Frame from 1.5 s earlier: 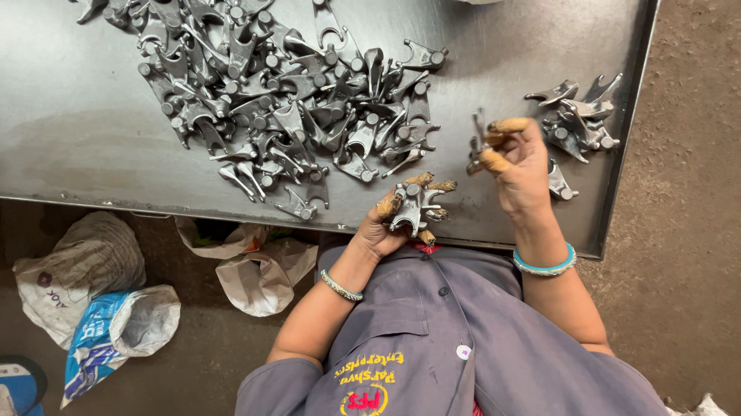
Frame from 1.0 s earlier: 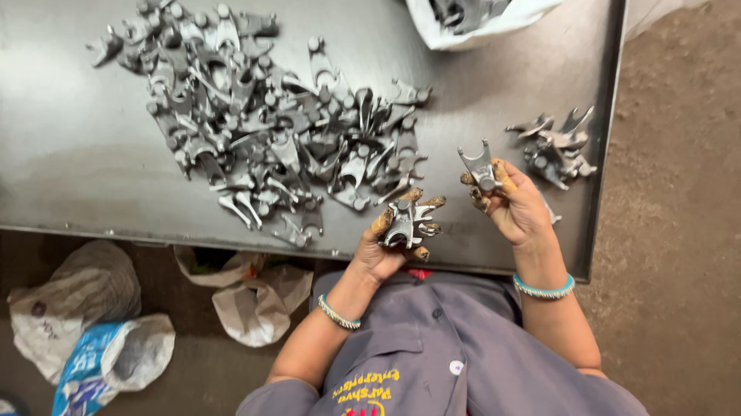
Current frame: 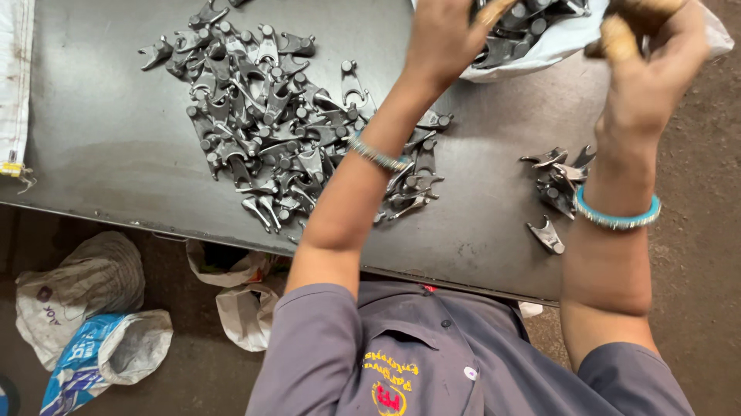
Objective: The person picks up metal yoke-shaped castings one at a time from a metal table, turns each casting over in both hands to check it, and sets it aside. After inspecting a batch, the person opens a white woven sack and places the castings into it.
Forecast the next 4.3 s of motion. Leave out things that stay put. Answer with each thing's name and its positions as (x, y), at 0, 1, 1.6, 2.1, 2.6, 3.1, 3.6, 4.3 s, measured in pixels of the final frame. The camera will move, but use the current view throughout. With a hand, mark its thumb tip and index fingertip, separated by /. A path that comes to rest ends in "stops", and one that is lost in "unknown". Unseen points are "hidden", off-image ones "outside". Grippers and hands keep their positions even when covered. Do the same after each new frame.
metal yoke casting: hidden (456, 232) (463, 222) (493, 213) (497, 212) (430, 237) (414, 244) (436, 252)
metal yoke casting: hidden (444, 207) (444, 207) (444, 207) (444, 207) (454, 203) (470, 200) hidden
right hand: (600, 25)/(623, 16) (458, 245)/(461, 228) (471, 227)/(471, 209) (486, 223)/(502, 199) (515, 206)/(513, 193) (458, 211)/(462, 194) (471, 206)/(482, 183) (466, 235)/(463, 221)

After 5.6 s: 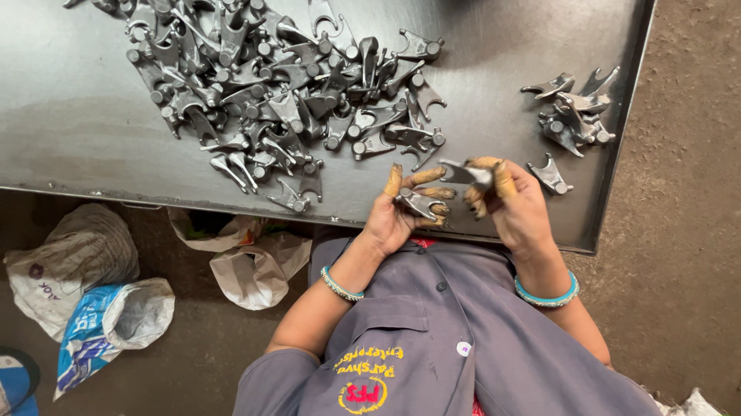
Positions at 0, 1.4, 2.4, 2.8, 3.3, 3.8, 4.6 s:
metal yoke casting: (417, 207) (422, 217) (424, 227) stops
metal yoke casting: (425, 147) (432, 192) (411, 208) (412, 208) (415, 204) hidden hidden
metal yoke casting: (405, 134) (405, 134) (463, 147) (480, 157) (471, 167) (436, 186) (426, 200)
metal yoke casting: (413, 111) (413, 111) (413, 111) (413, 111) (413, 111) (413, 111) (461, 120)
left hand: (391, 164)/(441, 173) (397, 178)/(434, 180) (400, 194)/(434, 181) (399, 195)/(435, 181) (404, 194)/(437, 178) (396, 194)/(429, 178) (396, 193)/(430, 180)
right hand: (497, 170)/(475, 169) (463, 172)/(461, 171) (456, 157)/(464, 137) (497, 157)/(488, 131) (488, 164)/(478, 136) (441, 178)/(445, 166) (486, 128)/(486, 109)

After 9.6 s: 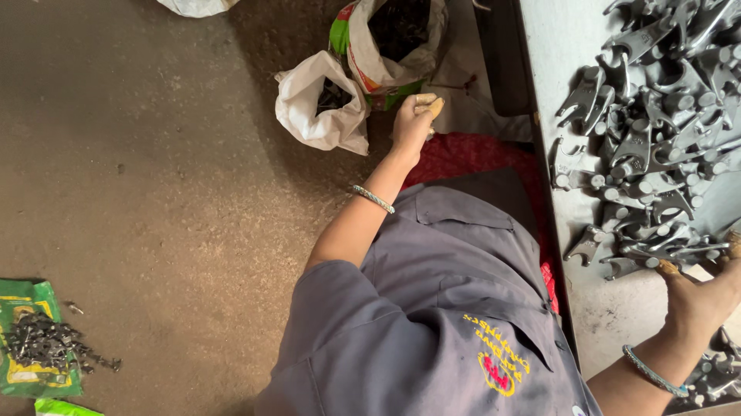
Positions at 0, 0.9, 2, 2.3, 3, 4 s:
left hand: (429, 112)/(433, 95) (466, 128)/(457, 120) (499, 178)/(498, 161) (521, 173)/(525, 172) (529, 170)/(541, 159) (490, 158)/(477, 151)
right hand: (659, 266)/(720, 250) (652, 249)/(648, 248) (655, 273)/(726, 251) (657, 275)/(727, 252) (654, 274)/(722, 255) (654, 277)/(719, 251)

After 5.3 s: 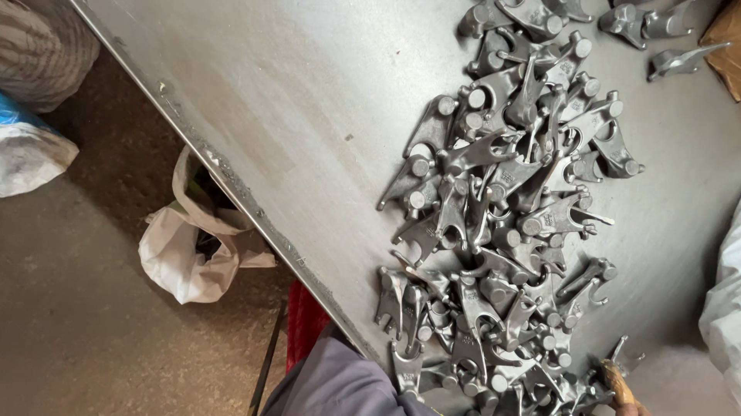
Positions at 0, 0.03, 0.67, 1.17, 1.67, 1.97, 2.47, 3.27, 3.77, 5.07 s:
flat white woven sack: (255, 248) (255, 248) (307, 244) (184, 230) hidden hidden (606, 316) (557, 340) (512, 280) (472, 343)
white tie strip with red and blue marks: hidden hidden hidden (141, 267) hidden outside outside outside outside outside
left hand: (372, 223)/(358, 212) (371, 221)/(356, 210) (289, 182)/(258, 179) (112, 261)/(82, 252) unknown

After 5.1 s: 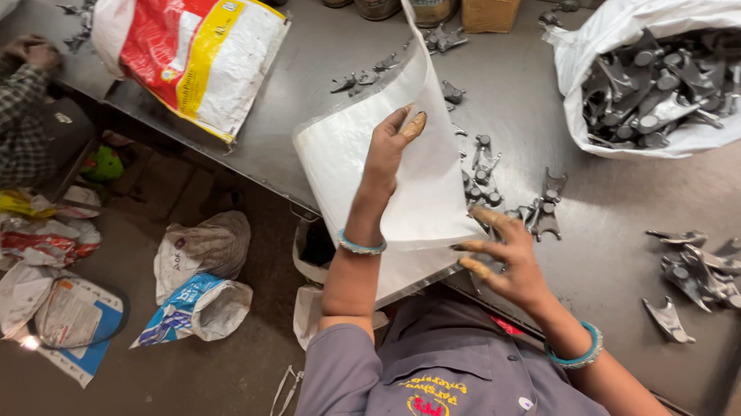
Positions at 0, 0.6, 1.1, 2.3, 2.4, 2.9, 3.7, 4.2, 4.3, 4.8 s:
flat white woven sack: (388, 173) (432, 179) (442, 190) (444, 207) (444, 208) (447, 207) (455, 220) (423, 149) (410, 134) (399, 127)
left hand: (420, 120)/(423, 102) (564, 218)/(557, 167) (568, 230)/(559, 178) (537, 183)/(521, 158) (541, 182)/(521, 157) (540, 177)/(531, 162) (352, 218)/(286, 206) (289, 144)/(263, 136) (285, 88)/(255, 71) (518, 201)/(478, 150)
right hand: (470, 258)/(468, 241) (597, 189)/(583, 166) (580, 198)/(572, 178) (562, 203)/(553, 186) (561, 205)/(553, 187) (556, 216)/(554, 189) (567, 241)/(563, 213) (544, 220)/(550, 196) (506, 217)/(526, 192) (474, 240)/(495, 200)

